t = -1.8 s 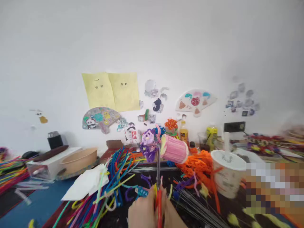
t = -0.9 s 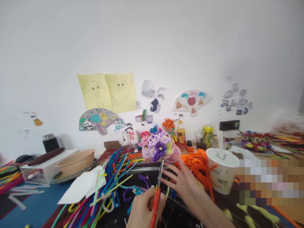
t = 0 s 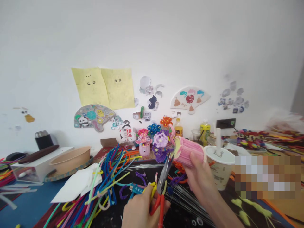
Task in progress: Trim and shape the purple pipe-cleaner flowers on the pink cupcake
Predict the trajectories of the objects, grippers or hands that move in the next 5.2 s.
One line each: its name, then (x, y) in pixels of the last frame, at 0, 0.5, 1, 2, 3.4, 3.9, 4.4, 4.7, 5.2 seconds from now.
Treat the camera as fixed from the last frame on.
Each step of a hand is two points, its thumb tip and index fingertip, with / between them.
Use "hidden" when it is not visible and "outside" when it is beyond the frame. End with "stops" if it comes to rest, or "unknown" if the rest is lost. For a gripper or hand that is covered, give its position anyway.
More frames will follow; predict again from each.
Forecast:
pink pipe-cleaner cupcake with purple flowers: (179, 149) (178, 149) (176, 150) (163, 145) (155, 141) (171, 148) (171, 149) (171, 149) (174, 151)
red and yellow handled scissors: (161, 187) (161, 188) (161, 188) (154, 184) (152, 182) (156, 185) (160, 187) (158, 183) (160, 188)
left hand: (159, 202)/(157, 200) (163, 202)/(159, 206) (163, 202)/(158, 206) (154, 193)/(156, 198) (165, 185)/(161, 208) unknown
right hand: (191, 151)/(193, 141) (190, 152)/(190, 140) (187, 153)/(189, 141) (154, 211)/(152, 168) (184, 149)/(176, 146) (187, 147)/(173, 147) (187, 147)/(178, 143) (189, 148)/(180, 143) (191, 150)/(183, 145)

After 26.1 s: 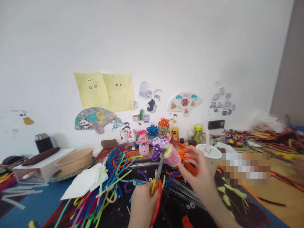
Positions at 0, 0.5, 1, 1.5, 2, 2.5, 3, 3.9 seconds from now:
pink pipe-cleaner cupcake with purple flowers: (166, 153) (167, 153) (169, 155) (169, 154) (171, 152) (172, 154) (172, 153) (176, 151)
red and yellow handled scissors: (157, 181) (157, 181) (157, 183) (158, 184) stops
left hand: (157, 186)/(156, 198) (158, 187)/(156, 198) (158, 188)/(154, 193) (154, 193)/(155, 202) (158, 191)/(158, 202) (164, 189)/(162, 200) (161, 189)/(156, 194) (162, 190)/(160, 196)
right hand: (176, 162)/(182, 148) (171, 164)/(172, 149) (171, 167)/(172, 150) (171, 166)/(173, 150) (172, 163)/(177, 149) (173, 162)/(180, 149) (172, 164)/(177, 148) (176, 161)/(182, 146)

